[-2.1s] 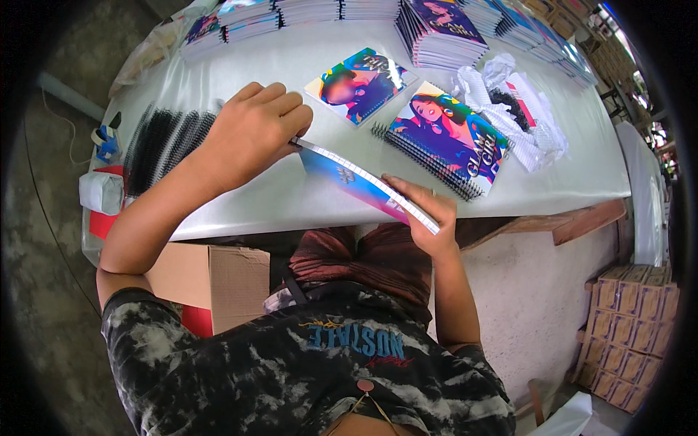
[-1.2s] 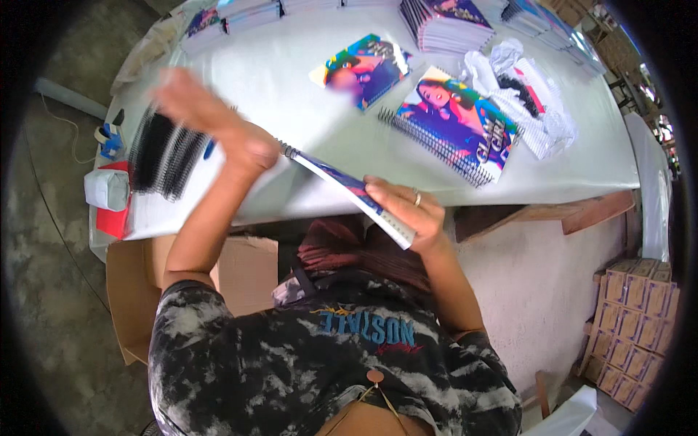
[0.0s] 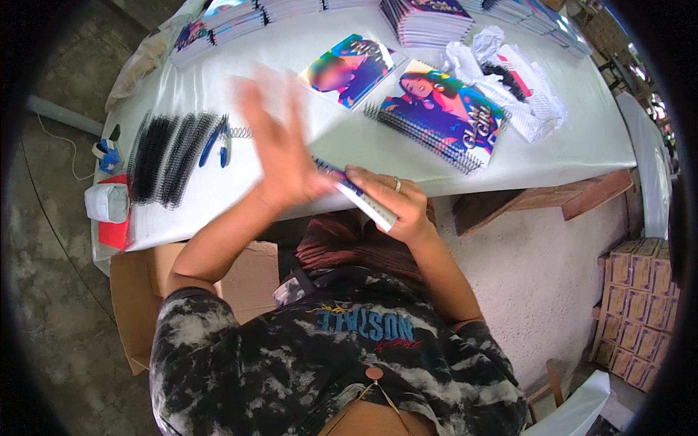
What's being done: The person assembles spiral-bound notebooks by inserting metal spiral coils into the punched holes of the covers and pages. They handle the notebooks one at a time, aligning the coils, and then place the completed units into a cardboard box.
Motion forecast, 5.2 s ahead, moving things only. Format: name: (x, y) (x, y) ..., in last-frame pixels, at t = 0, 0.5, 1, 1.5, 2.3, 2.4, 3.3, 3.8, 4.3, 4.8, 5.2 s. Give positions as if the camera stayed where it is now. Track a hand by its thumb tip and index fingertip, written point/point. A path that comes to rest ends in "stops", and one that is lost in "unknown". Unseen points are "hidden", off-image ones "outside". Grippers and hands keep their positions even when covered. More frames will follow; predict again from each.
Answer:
Glam Girl notebook: (340, 183) (335, 177) (326, 154) (357, 191) (315, 132) (306, 133) (391, 192) (436, 163) (450, 107) stops
black spiral coil: (294, 153) (294, 150) (306, 137) (275, 134) (326, 115) (323, 128) (415, 172) (475, 140) (465, 81) (463, 78) (461, 77)
left hand: (349, 217)/(306, 123) (358, 238)/(356, 178) (368, 242)/(368, 183) (375, 161)/(366, 90) (377, 216)/(370, 142) (362, 235)/(353, 150) (391, 169)/(394, 160) (402, 135)/(404, 124) (395, 75)/(393, 80) (390, 82)/(394, 82) (377, 46)/(375, 31)
right hand: (361, 196)/(358, 173) (365, 190)/(356, 170) (359, 191)/(354, 163) (353, 188)/(343, 169) (366, 158)/(355, 131) (366, 170)/(351, 136) (411, 180)/(419, 173) (485, 165)/(511, 154) (488, 145)/(496, 137) (486, 139)/(498, 136) (492, 146)/(516, 147)

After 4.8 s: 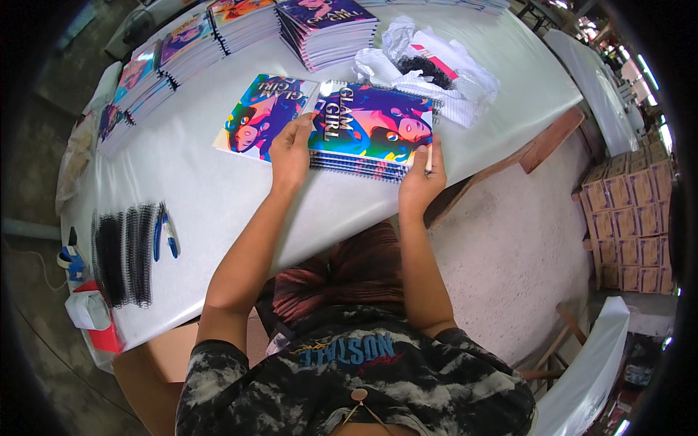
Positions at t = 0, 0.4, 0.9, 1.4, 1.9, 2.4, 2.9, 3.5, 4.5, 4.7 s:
Glam Girl notebook: (262, 114) (270, 122) (247, 206) (248, 253) (281, 205) (274, 203) (281, 204) (294, 199) (299, 191) (298, 190)
black spiral coil: hidden hidden hidden hidden hidden hidden hidden (131, 244) (205, 179) (209, 187)
left hand: (305, 121)/(310, 116) (284, 82)/(279, 66) (267, 175)/(248, 151) (206, 279)/(200, 267) (241, 221)/(232, 202) (145, 275)/(142, 276) (146, 265)/(141, 270) (127, 258)/(123, 248) (200, 190)/(211, 192) (203, 190)/(215, 199)
right hand: (420, 146)/(433, 137) (429, 151)/(455, 142) (318, 252)/(317, 225) (288, 237)/(289, 219) (308, 208)/(297, 187) (317, 200)/(306, 182) (324, 200)/(315, 181) (338, 196)/(328, 176) (342, 191)/(337, 170) (342, 192)/(336, 170)

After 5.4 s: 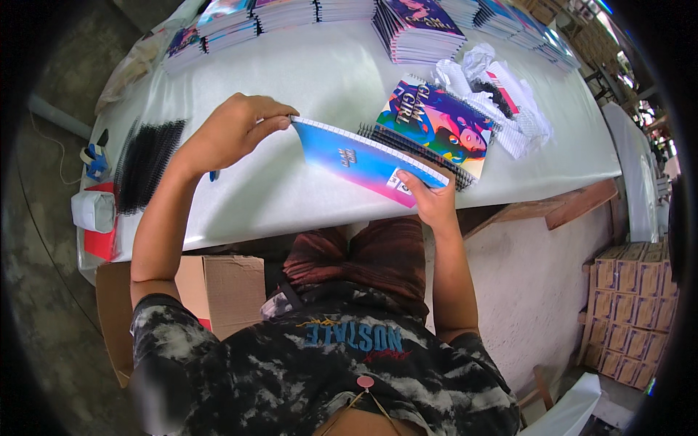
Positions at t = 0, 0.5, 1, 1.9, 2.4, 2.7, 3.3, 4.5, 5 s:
Glam Girl notebook: (363, 160) (357, 164) (350, 169) (330, 196) (320, 204) (311, 204) (311, 197) (312, 189) (300, 172)
black spiral coil: (267, 116) (276, 119) (265, 120) (214, 119) (240, 157) (246, 171) (268, 171) (287, 170) (305, 156)
left hand: (282, 125)/(288, 106) (291, 127)/(294, 106) (281, 139)/(291, 122) (300, 206)/(258, 138) (277, 211)/(212, 143) (313, 249)/(267, 168) (325, 260)/(295, 200) (366, 253)/(359, 204) (365, 271)/(358, 213)
right hand: (401, 173)/(399, 157) (395, 182)/(390, 163) (387, 190)/(382, 168) (361, 215)/(360, 192) (353, 223)/(351, 201) (346, 224)/(341, 203) (351, 219)/(349, 196) (340, 216)/(336, 189) (343, 212)/(344, 180)

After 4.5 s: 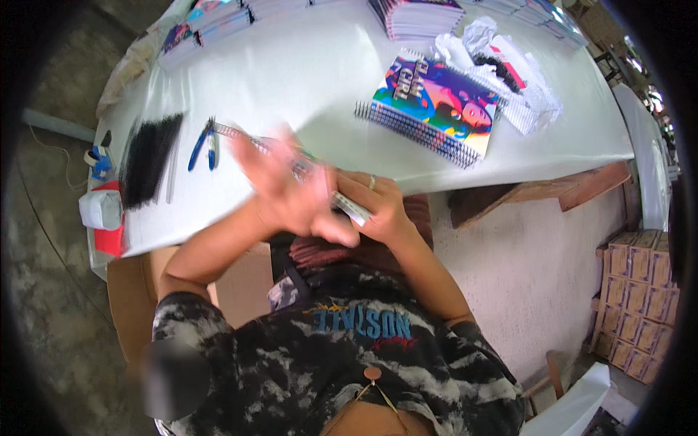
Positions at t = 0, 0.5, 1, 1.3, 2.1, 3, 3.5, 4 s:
Glam Girl notebook: (305, 172) (291, 157) (336, 233) (332, 221) (444, 76) (440, 97) (342, 76) (336, 79)
black spiral coil: (278, 155) (298, 140) (345, 172) (338, 167) (424, 133) (419, 127) (333, 110) (332, 106)
stack of spiral-bound notebooks: (425, 124) (425, 124) (425, 124) (425, 124) (425, 124) (429, 120) (341, 103) (332, 102)
left hand: (363, 235)/(345, 184) (365, 254)/(352, 194) (309, 180)/(314, 168) (321, 175)/(326, 166) (403, 48)/(377, 30) (371, 81)/(374, 78) (283, 91)/(284, 82) (176, 280)/(166, 278)
right hand: (335, 197)/(328, 170) (336, 193)/(336, 160) (328, 185)/(332, 166) (338, 180)/(342, 179) (502, 136)/(517, 136) (472, 132)/(485, 127) (388, 95)/(405, 83) (410, 88)/(441, 79)

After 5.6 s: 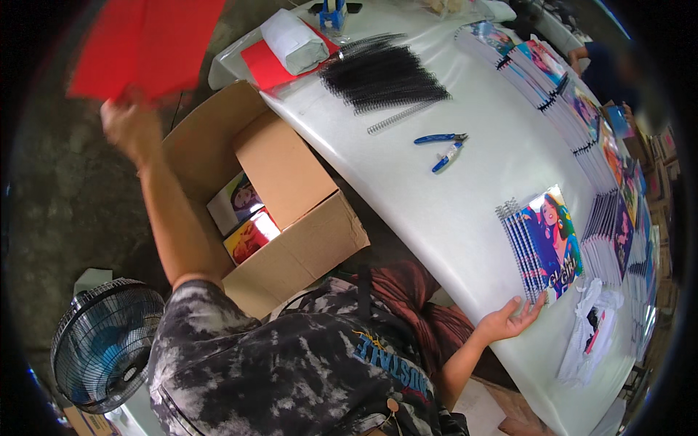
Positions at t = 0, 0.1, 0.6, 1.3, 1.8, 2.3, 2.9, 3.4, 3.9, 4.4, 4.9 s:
red paper sheet: (147, 46) (183, 48) (230, 56) (249, 71) stops
white wrapped package: (293, 41) (293, 41) (293, 41) (293, 41) (298, 47) (297, 47) (275, 1) (275, 63) hidden hidden hidden
open cardboard box: (262, 202) (262, 202) (262, 202) (262, 202) (262, 202) (262, 202) (262, 202) (262, 202) (262, 202) (232, 198) (242, 187)
left hand: (138, 83)/(137, 90) (194, 74)/(183, 81) (233, 91)/(220, 96) (224, 77)/(196, 80) (308, 25)/(266, 31) (317, 28)/(286, 18) outside (277, 48)/(281, 59) (235, 97)/(230, 95) (288, 160)/(304, 146) (254, 210)/(240, 200)
right hand: (521, 299)/(543, 296) (521, 298)/(542, 294) (521, 296)/(538, 291) (518, 294)/(535, 288) (519, 296)/(532, 290) (516, 296)/(529, 288) (512, 295)/(523, 285) (512, 294)/(522, 283) (515, 295)/(524, 285) (335, 216)/(320, 193) (325, 182)/(315, 169)

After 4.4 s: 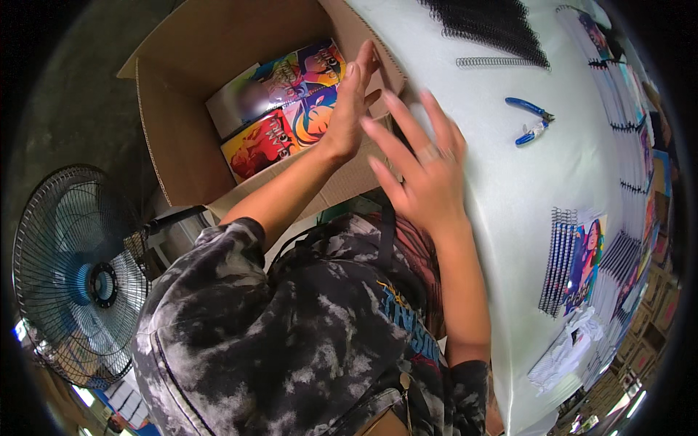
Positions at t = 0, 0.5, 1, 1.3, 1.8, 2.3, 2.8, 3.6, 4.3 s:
open cardboard box: (256, 109) (274, 97) (293, 74) (315, 52) (316, 44) (333, 47) (337, 127) (339, 92) (339, 92)
stack of unbound notebooks: (297, 74) (297, 74) (315, 64) (322, 64) (311, 66) (309, 72) (188, 13) (594, 153) (625, 228)
Glam Girl notebook: (297, 72) (297, 72) (316, 61) (324, 59) (316, 58) (317, 63) (152, 21) (606, 159) (574, 338)
left hand: (344, 65)/(366, 51) (269, 108)/(254, 94) (307, 68)/(296, 70) (316, 62)/(306, 70) (303, 75)/(297, 67) (305, 74)/(302, 70) (137, 35)/(154, 21) (599, 137)/(585, 108) (558, 217)/(566, 209)
right hand: (393, 156)/(386, 124) (386, 105)/(377, 85) (384, 109)/(370, 90) (388, 112)/(376, 92) (382, 106)/(376, 90) (381, 103)/(373, 91) (369, 115)/(360, 101) (457, 324)/(465, 319) (541, 331)/(565, 316)

